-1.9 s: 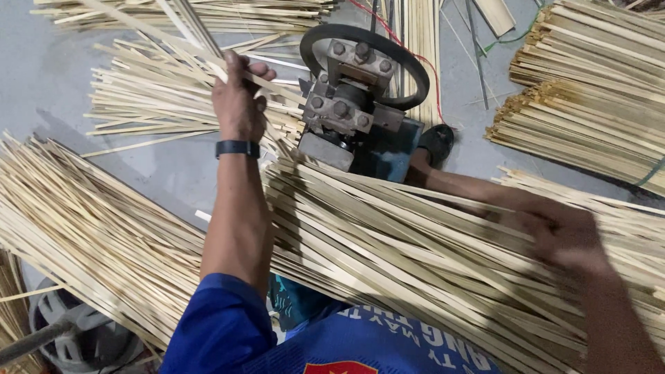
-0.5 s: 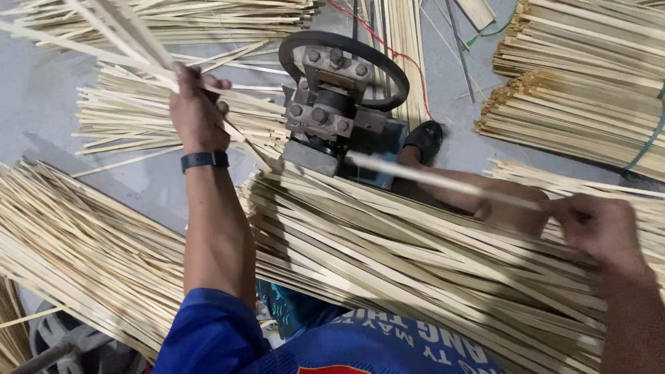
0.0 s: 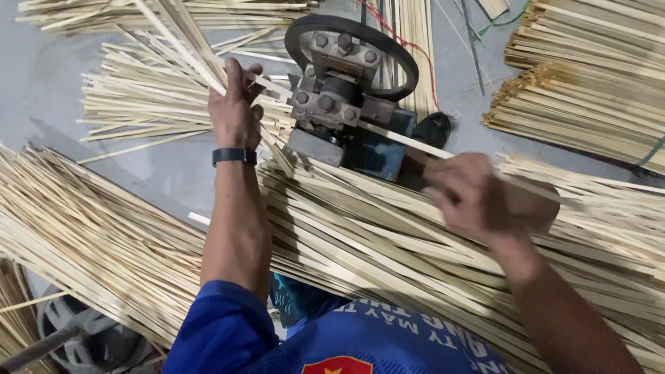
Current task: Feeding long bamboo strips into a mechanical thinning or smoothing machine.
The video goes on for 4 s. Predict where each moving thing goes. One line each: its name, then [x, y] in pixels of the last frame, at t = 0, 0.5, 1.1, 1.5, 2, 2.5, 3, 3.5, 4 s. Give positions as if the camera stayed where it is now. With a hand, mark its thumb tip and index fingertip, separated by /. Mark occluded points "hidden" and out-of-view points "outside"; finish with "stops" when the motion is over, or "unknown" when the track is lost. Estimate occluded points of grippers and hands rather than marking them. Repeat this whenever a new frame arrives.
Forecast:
bunch of thin bamboo strips: [208, 64] [205, 62] [189, 68] [216, 63] [180, 63] [218, 64] [214, 64] [169, 65] [219, 56]
long bamboo strip: [416, 144] [195, 48] hidden hidden hidden hidden hidden hidden hidden
long bamboo strip: hidden [478, 185] [434, 139] [264, 77] hidden hidden hidden hidden hidden
long bamboo strip: hidden hidden hidden hidden [481, 187] [429, 142] [227, 66] hidden hidden
long bamboo strip: hidden hidden hidden hidden hidden hidden hidden [495, 160] [370, 122]
left hand: [227, 58]/[234, 71] [217, 48]/[231, 60] [204, 52]/[215, 66] [227, 48]/[237, 63] [184, 54]/[211, 61] [239, 57]/[245, 66] [234, 51]/[240, 62] [186, 50]/[206, 67] [239, 49]/[249, 73]
right hand: [429, 192]/[434, 176] [492, 188]/[488, 184] [419, 174]/[419, 163] [438, 199]/[439, 196] [493, 196]/[490, 196] [428, 185]/[433, 173] [445, 200]/[446, 198] [493, 169]/[493, 170] [415, 212]/[419, 203]

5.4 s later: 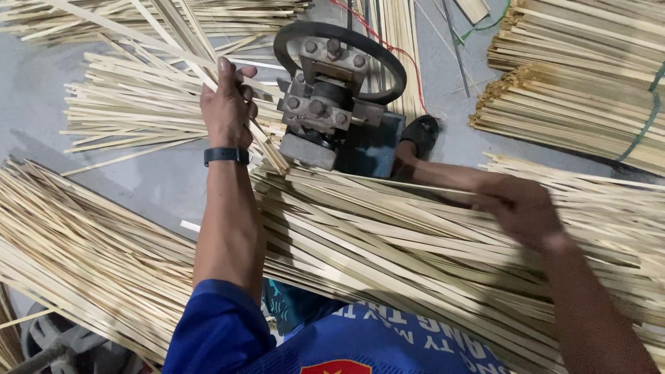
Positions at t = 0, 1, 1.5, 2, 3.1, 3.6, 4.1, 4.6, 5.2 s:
bunch of thin bamboo strips: [206, 64] [208, 68] [168, 60] [170, 74] [200, 66] [160, 66] [202, 63] [154, 56] [201, 68]
long bamboo strip: [457, 191] [250, 91] [106, 48] hidden hidden hidden hidden hidden hidden
long bamboo strip: hidden hidden hidden [465, 206] [262, 99] hidden hidden hidden hidden
long bamboo strip: hidden hidden hidden hidden [480, 195] [455, 161] [359, 121] hidden hidden
long bamboo strip: hidden hidden hidden hidden hidden hidden hidden [495, 176] [358, 122]
left hand: [221, 58]/[232, 73] [226, 60]/[231, 73] [177, 57]/[198, 65] [188, 61]/[203, 76] [218, 60]/[227, 73] [174, 59]/[197, 71] [224, 57]/[230, 68] [167, 52]/[188, 62] [222, 63]/[225, 71]
right hand: [474, 201]/[474, 198] [419, 233]/[420, 219] [487, 222]/[488, 214] [481, 212]/[482, 204] [476, 200]/[474, 195] [449, 173]/[446, 164] [443, 204]/[445, 202] [505, 180]/[501, 181] [432, 231]/[436, 222]

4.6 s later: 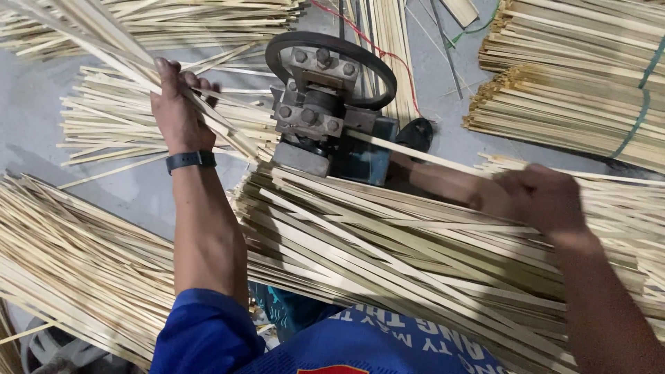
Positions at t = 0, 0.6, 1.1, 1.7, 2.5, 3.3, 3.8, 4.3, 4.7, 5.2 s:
bunch of thin bamboo strips: [148, 64] [195, 75] [154, 71] [193, 71] [142, 74] [176, 75] [37, 117] [148, 89] [181, 61] [88, 115]
long bamboo strip: [488, 176] [352, 125] hidden hidden hidden hidden hidden hidden hidden hidden
long bamboo strip: hidden hidden [486, 176] [358, 128] hidden hidden hidden hidden hidden hidden
long bamboo strip: hidden hidden hidden hidden [418, 154] [131, 58] hidden hidden hidden hidden
long bamboo strip: hidden hidden hidden hidden hidden [494, 181] [412, 152] [223, 71] hidden hidden
left hand: [160, 60]/[181, 70] [216, 70]/[219, 78] [167, 63]/[186, 72] [215, 70]/[220, 79] [166, 77]/[186, 84] [199, 70]/[207, 81] [7, 107]/[37, 102] [172, 111]/[170, 96] [206, 64]/[200, 43] [158, 144]/[141, 132]
right hand: [498, 180]/[495, 180] [427, 231]/[431, 222] [503, 187]/[501, 185] [409, 233]/[411, 228] [431, 177]/[429, 163] [504, 190]/[505, 187] [433, 200]/[436, 191] [431, 209]/[434, 199] stops

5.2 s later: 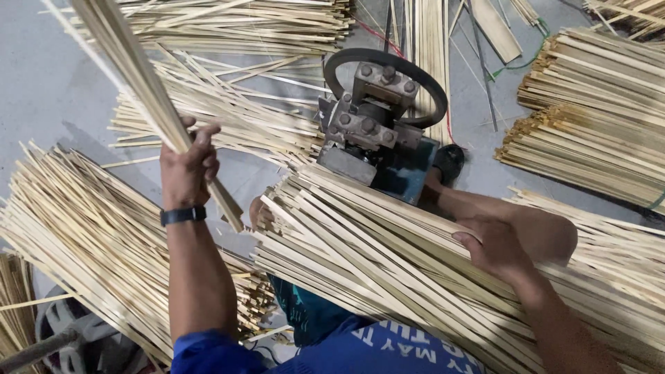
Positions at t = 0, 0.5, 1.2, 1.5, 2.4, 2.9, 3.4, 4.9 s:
bunch of thin bamboo strips: [151, 99] [188, 96] [253, 84] [262, 77] [230, 72] [252, 85] [241, 80] [223, 86]
long bamboo strip: hidden [463, 219] [482, 191] [392, 146] hidden hidden hidden hidden
long bamboo strip: hidden hidden hidden hidden [544, 210] [397, 138] [218, 70] hidden
left hand: [207, 134]/[193, 121] [229, 124]/[219, 113] [291, 104]/[279, 103] [288, 83]/[287, 92] [266, 80]/[272, 94] [276, 78]/[286, 87] [264, 83]/[273, 89] [254, 84]/[265, 97]
right hand: [454, 233]/[456, 227] [502, 228]/[501, 226] [499, 207]/[499, 198] [449, 229]/[450, 219] [564, 221]/[563, 217] [449, 225]/[449, 220] [555, 207]/[558, 215] [595, 218]/[593, 226]

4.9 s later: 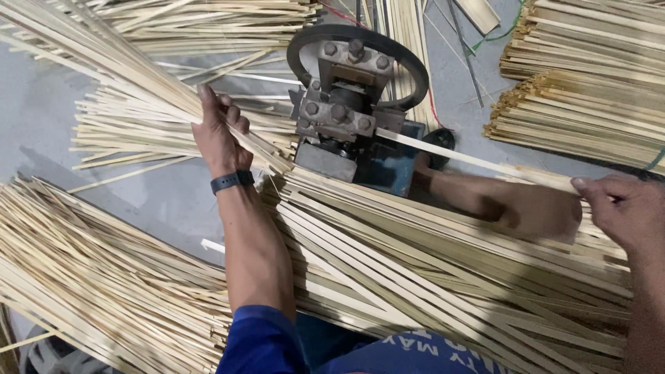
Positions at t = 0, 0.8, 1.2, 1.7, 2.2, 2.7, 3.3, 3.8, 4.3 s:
bunch of thin bamboo strips: [166, 91] [210, 74] [181, 73] [203, 76] [204, 79] [168, 87] [213, 80] [170, 88] [223, 79]
long bamboo strip: [530, 176] [234, 75] hidden hidden hidden hidden hidden hidden hidden
long bamboo strip: hidden [449, 199] [517, 169] [371, 129] [185, 69] hidden hidden hidden hidden
long bamboo strip: hidden hidden hidden hidden [513, 194] [456, 153] [194, 65] hidden hidden
long bamboo strip: hidden hidden hidden hidden hidden hidden [455, 200] [487, 171] [283, 93]
left hand: [200, 86]/[217, 98] [241, 75]/[251, 75] [214, 81]/[227, 85] [234, 75]/[240, 78] [232, 75]/[238, 81] [208, 82]/[216, 82] [247, 78]/[250, 81] [209, 84]/[213, 89] [262, 79]/[260, 78]
right hand: [576, 186]/[575, 195] [458, 201]/[459, 206] [531, 181]/[533, 180] [424, 208]/[427, 203] [545, 196]/[543, 195] [461, 176]/[465, 169] [487, 205]/[487, 201] [503, 181]/[502, 170] [467, 210]/[466, 205]

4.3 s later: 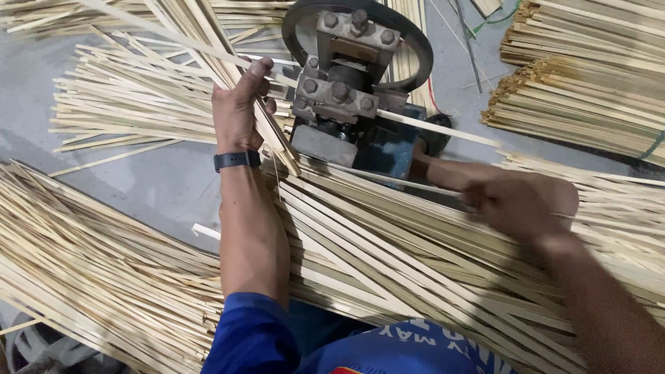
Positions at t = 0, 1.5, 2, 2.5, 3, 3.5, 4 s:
bunch of thin bamboo strips: [216, 62] [160, 71] [200, 61] [185, 64] [164, 67] [198, 63] [136, 81]
long bamboo strip: [457, 193] [134, 65] hidden hidden hidden hidden hidden
long bamboo strip: hidden [517, 166] [378, 113] [133, 56] hidden hidden hidden
long bamboo strip: hidden hidden hidden [518, 182] [444, 138] [168, 45] hidden
left hand: [259, 64]/[257, 63] [190, 70]/[204, 60] [241, 63]/[231, 53] [216, 65]/[219, 62] [214, 70]/[203, 64] [236, 62]/[240, 59] [166, 75]/[182, 79]
right hand: [467, 203]/[465, 198] [545, 187]/[543, 176] [437, 204]/[440, 202] [571, 189]/[568, 197] [446, 190]/[449, 186] [446, 218]/[457, 225] [529, 200]/[526, 198]

